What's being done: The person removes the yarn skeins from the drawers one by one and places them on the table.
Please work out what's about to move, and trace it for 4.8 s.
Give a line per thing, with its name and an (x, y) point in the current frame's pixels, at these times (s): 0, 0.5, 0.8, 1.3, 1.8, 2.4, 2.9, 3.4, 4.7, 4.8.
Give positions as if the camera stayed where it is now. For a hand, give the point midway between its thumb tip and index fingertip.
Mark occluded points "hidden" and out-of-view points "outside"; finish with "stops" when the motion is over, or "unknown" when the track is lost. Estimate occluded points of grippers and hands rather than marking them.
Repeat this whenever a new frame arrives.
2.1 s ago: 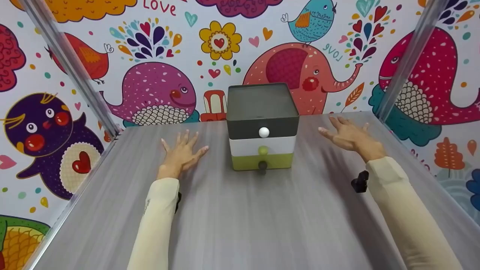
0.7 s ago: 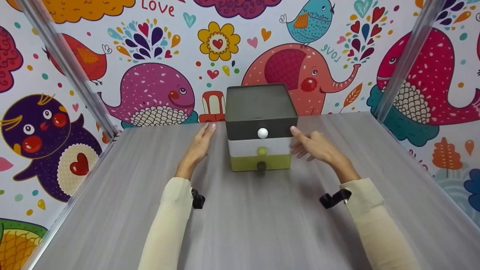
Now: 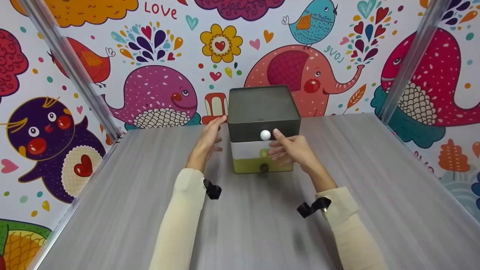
dark gray drawer with white knob: (265, 130) (265, 130) (265, 130) (265, 131) (266, 131) (267, 134) (268, 138) (268, 143) (273, 158) (274, 159)
left hand: (223, 122) (229, 120) (232, 120) (235, 123) stops
right hand: (271, 143) (263, 143) (262, 139) (263, 139) (263, 139) (265, 143) (266, 147) (266, 153) (272, 170) (272, 171)

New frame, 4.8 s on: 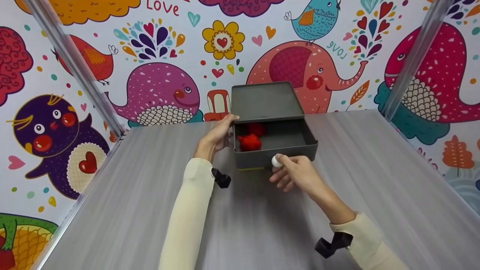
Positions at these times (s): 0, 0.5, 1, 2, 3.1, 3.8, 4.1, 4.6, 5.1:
dark gray drawer with white knob: (276, 155) (279, 161) (279, 170) (280, 176) stops
red yarn skein: (249, 143) (249, 143) (249, 143) (249, 143) (249, 143) (251, 159) (252, 159) (263, 145) (289, 126)
right hand: (274, 168) (277, 174) (277, 183) (283, 176) (249, 157) (248, 162) (250, 161) (261, 147) (288, 129)

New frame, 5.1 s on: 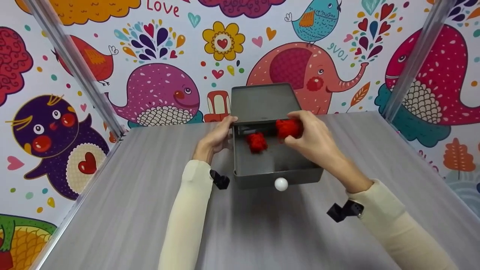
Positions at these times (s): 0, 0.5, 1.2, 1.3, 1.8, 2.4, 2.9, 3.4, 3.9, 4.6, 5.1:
red yarn skein: (289, 128) (311, 121) (325, 116) (325, 119) (323, 129) (319, 137) (318, 141) stops
right hand: (288, 131) (311, 123) (326, 121) (325, 123) (324, 132) (318, 140) (317, 143) (319, 132) (314, 120) (307, 115) (291, 120)

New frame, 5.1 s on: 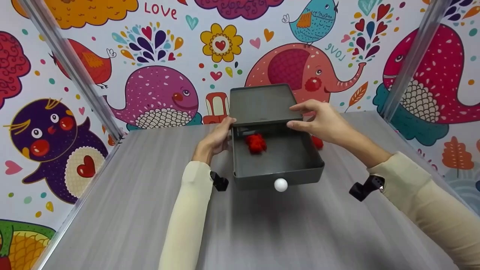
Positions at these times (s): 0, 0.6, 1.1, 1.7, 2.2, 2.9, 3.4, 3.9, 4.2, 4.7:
red yarn skein: (256, 143) (256, 143) (256, 143) (255, 143) (255, 145) (258, 152) (260, 148) (265, 137) (262, 128) (275, 118)
right hand: (289, 120) (267, 131) (258, 136) (253, 146) (257, 147) (257, 157) (260, 151) (263, 142) (260, 133) (272, 120)

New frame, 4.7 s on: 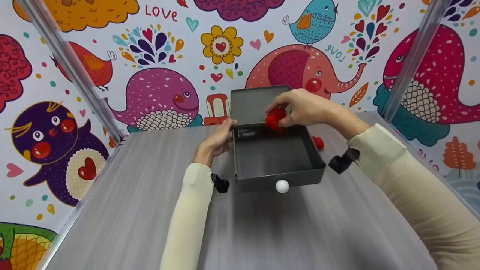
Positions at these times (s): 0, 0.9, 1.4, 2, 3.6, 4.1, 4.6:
red yarn skein: (276, 119) (300, 118) (317, 113) (332, 118) hidden (338, 142) (338, 143)
right hand: (273, 121) (296, 120) (313, 115) (329, 118) unknown

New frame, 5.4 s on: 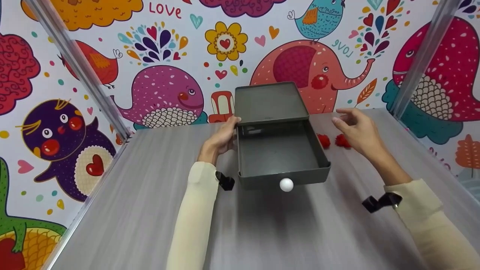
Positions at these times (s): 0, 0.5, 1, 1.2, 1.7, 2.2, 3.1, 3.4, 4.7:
dark gray drawer with white knob: (284, 178) (284, 178) (284, 178) (284, 178) (284, 178) (284, 178) (285, 179) (285, 179) (281, 163)
right hand: (334, 117) (328, 129) (327, 146) (323, 156) (310, 175) (299, 188) (287, 192) (283, 192) (278, 175)

